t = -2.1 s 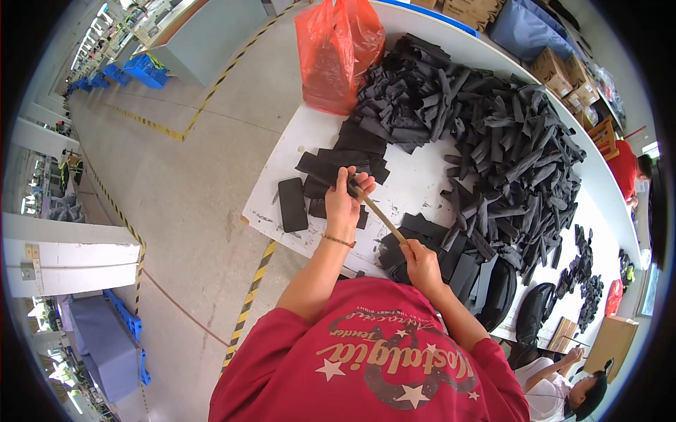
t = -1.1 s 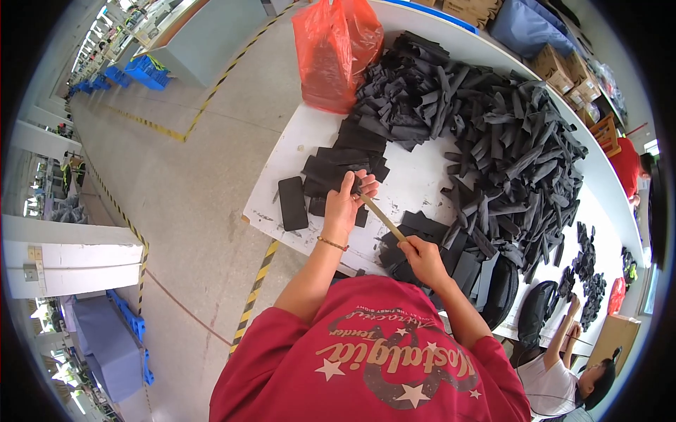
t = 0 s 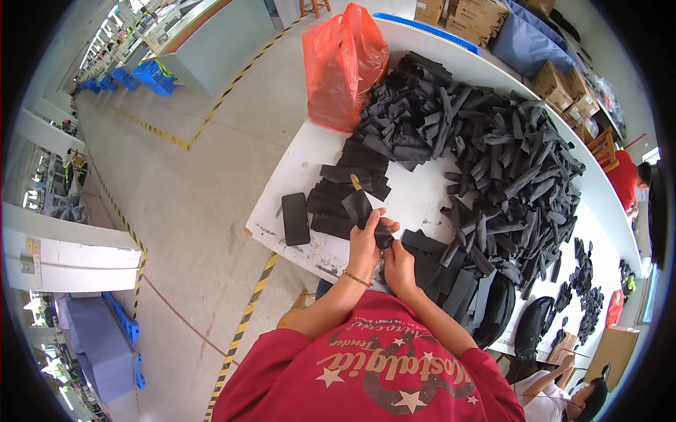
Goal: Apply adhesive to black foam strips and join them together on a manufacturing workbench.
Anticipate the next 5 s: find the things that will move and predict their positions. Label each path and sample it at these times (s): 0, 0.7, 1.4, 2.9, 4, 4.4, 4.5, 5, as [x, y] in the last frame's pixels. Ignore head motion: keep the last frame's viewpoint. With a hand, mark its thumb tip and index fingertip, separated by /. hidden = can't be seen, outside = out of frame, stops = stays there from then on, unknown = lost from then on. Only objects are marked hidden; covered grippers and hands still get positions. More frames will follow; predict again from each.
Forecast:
flat wooden stick: [371, 214] [389, 258] [396, 230] [397, 245] [374, 261] [402, 308] [413, 276] [404, 272]
black fabric sleeve: [367, 218] [366, 221] [390, 250] hidden hidden hidden hidden hidden
black fabric sleeve: hidden hidden hidden [351, 227] [357, 238] [361, 255] [402, 231] [373, 222]
left hand: [377, 209]/[384, 209] [339, 192]/[357, 193] [366, 210]/[372, 216] [354, 234]/[353, 231] [346, 211]/[354, 214] [328, 196]/[340, 198] [330, 192]/[343, 195] [349, 196]/[390, 203]
right hand: [386, 247]/[389, 251] [407, 291]/[409, 292] [393, 261]/[404, 247] [429, 261]/[428, 253] [391, 283]/[392, 282] [425, 322]/[430, 322] [426, 307]/[433, 309] [422, 302]/[425, 300]

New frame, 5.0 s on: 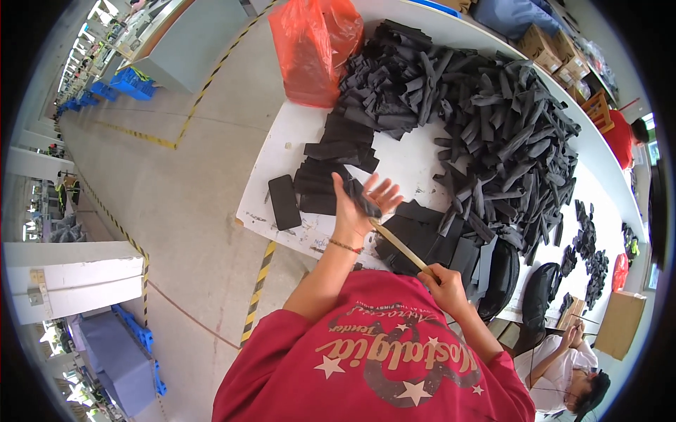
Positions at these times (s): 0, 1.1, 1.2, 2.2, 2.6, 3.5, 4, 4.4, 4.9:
flat wooden stick: [400, 247] [380, 227] [386, 214] [452, 172] [395, 220] [382, 212] [363, 192] [373, 195] [381, 191]
black fabric sleeve: [361, 198] [364, 248] [372, 238] hidden hidden hidden hidden hidden hidden
black fabric sleeve: hidden hidden hidden [331, 204] [336, 206] [341, 196] [362, 190] [367, 179] [377, 171]
left hand: [334, 173]/[378, 176] [330, 149]/[357, 158] [351, 168]/[376, 172] [342, 217]/[340, 207] [338, 211]/[336, 210] [346, 199]/[345, 197] [357, 177]/[365, 174] [368, 165]/[372, 168] [380, 162]/[383, 166]
right hand: [422, 276]/[425, 274] [398, 268]/[399, 269] [404, 261]/[404, 264] [463, 192]/[462, 188] [424, 235]/[424, 229] [411, 228]/[411, 222] [377, 220]/[377, 224] [380, 218]/[380, 222] [386, 217]/[385, 224]

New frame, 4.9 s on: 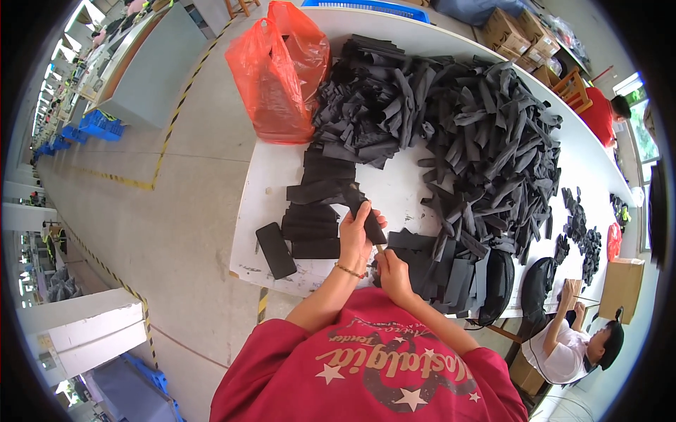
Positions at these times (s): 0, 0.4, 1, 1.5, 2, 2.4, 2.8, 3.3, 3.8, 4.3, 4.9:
flat wooden stick: [371, 229] [378, 261] [383, 283] [414, 204] [507, 178] [434, 217] [387, 247] [353, 243] [367, 257] [412, 257] [482, 173]
black fabric sleeve: [364, 213] [361, 234] [352, 236] [388, 233] [463, 196] hidden hidden hidden hidden hidden hidden
black fabric sleeve: hidden hidden hidden hidden [319, 247] [319, 247] [334, 238] [348, 239] [347, 230] [378, 242] [435, 232]
left hand: [367, 203]/[369, 204] [352, 199]/[357, 207] [329, 194]/[337, 206] [374, 203]/[379, 211] [361, 264]/[358, 265] [335, 255]/[332, 254] [337, 245]/[334, 239] [337, 225]/[341, 215] [342, 210]/[346, 213] [343, 199]/[351, 202] [424, 248]/[419, 260]
right hand: [380, 255]/[380, 260] [396, 288]/[400, 291] [401, 309]/[409, 311] [398, 238]/[403, 237] [487, 191]/[483, 195] [448, 236]/[448, 229] [426, 258]/[422, 251] [376, 263]/[375, 258] [382, 274]/[383, 274] [406, 272]/[412, 271] [458, 206]/[456, 221]

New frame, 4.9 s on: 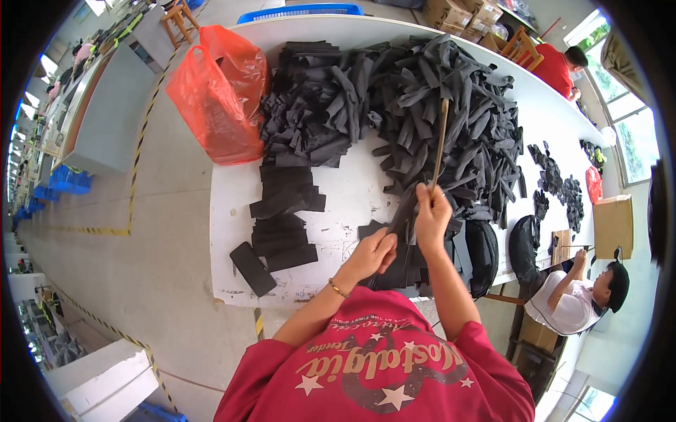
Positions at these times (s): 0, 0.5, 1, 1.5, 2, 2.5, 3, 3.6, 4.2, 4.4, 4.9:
flat wooden stick: [439, 148] [502, 105] [369, 225] [352, 251] [314, 241] [342, 258] [401, 220] [410, 178] [553, 115] [507, 105] [385, 236]
black fabric sleeve: hidden [291, 255] [291, 255] [308, 254] [314, 243] [316, 242] [348, 236] [395, 234] [513, 109] hidden hidden
left hand: [396, 235]/[394, 248] [322, 253]/[318, 246] [312, 264]/[308, 260] [314, 254]/[312, 251] [306, 230]/[315, 223] [295, 211]/[301, 212] [316, 204]/[327, 205] [395, 240]/[395, 251] [310, 271]/[306, 262] stops
right hand: [422, 186]/[423, 201] [500, 117]/[499, 120] [403, 237]/[402, 233] [386, 252]/[382, 246] [349, 262]/[344, 253] [368, 276]/[369, 276] [379, 260]/[385, 255] [405, 209]/[406, 212] [543, 115]/[535, 124] [509, 134]/[512, 133] [417, 242]/[415, 238]

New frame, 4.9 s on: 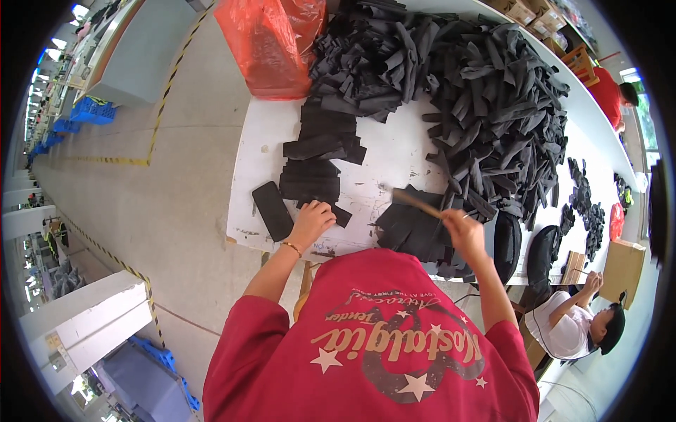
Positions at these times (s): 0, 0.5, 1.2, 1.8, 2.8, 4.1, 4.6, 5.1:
flat wooden stick: [418, 205] [391, 221] [355, 203] [356, 183] [368, 224] [575, 170] [412, 181] [380, 202]
black fabric sleeve: [332, 213] [338, 210] [343, 194] [357, 189] [333, 175] [511, 175] hidden hidden
left hand: [332, 223]/[333, 218] [338, 211]/[337, 207] [341, 188]/[347, 176] [348, 168]/[356, 169] [318, 158]/[331, 169] [392, 226]/[388, 235] [331, 191]/[329, 187] [333, 189]/[332, 186]
right hand: [449, 219]/[449, 214] [431, 233]/[428, 227] [377, 227]/[376, 218] [383, 216]/[383, 206] [396, 256]/[399, 254] [540, 171]/[529, 174] [446, 205]/[445, 199] [415, 216]/[415, 210]

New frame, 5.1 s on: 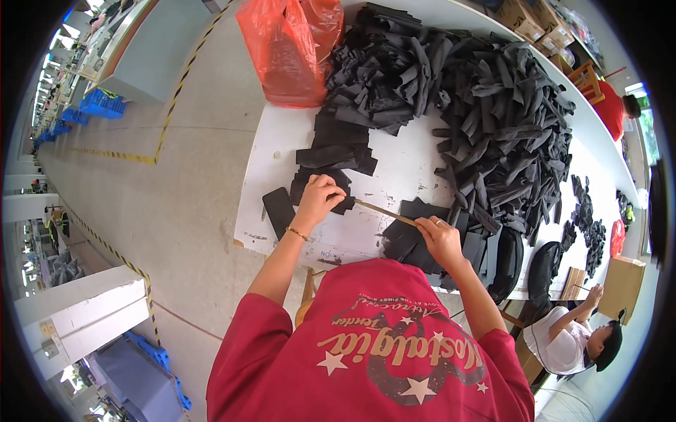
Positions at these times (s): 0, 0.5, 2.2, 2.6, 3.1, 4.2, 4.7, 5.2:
flat wooden stick: [388, 213] [388, 212] [382, 229] [404, 229] [421, 156] [386, 207] [354, 190] [376, 239]
black fabric sleeve: [340, 199] [340, 198] [355, 190] [360, 195] [406, 197] hidden hidden hidden
left hand: [342, 198]/[342, 196] [341, 195]/[341, 191] [347, 174]/[358, 184] [336, 170]/[346, 178] [408, 206]/[405, 211] [346, 193]/[348, 188] [359, 183]/[366, 184] [311, 160]/[326, 162]
right hand: [421, 227]/[421, 222] [423, 227]/[423, 221] [400, 253]/[401, 251] [417, 264]/[430, 254] [415, 196]/[415, 200] [418, 221]/[417, 215] [380, 217]/[384, 218] [403, 266]/[406, 264]

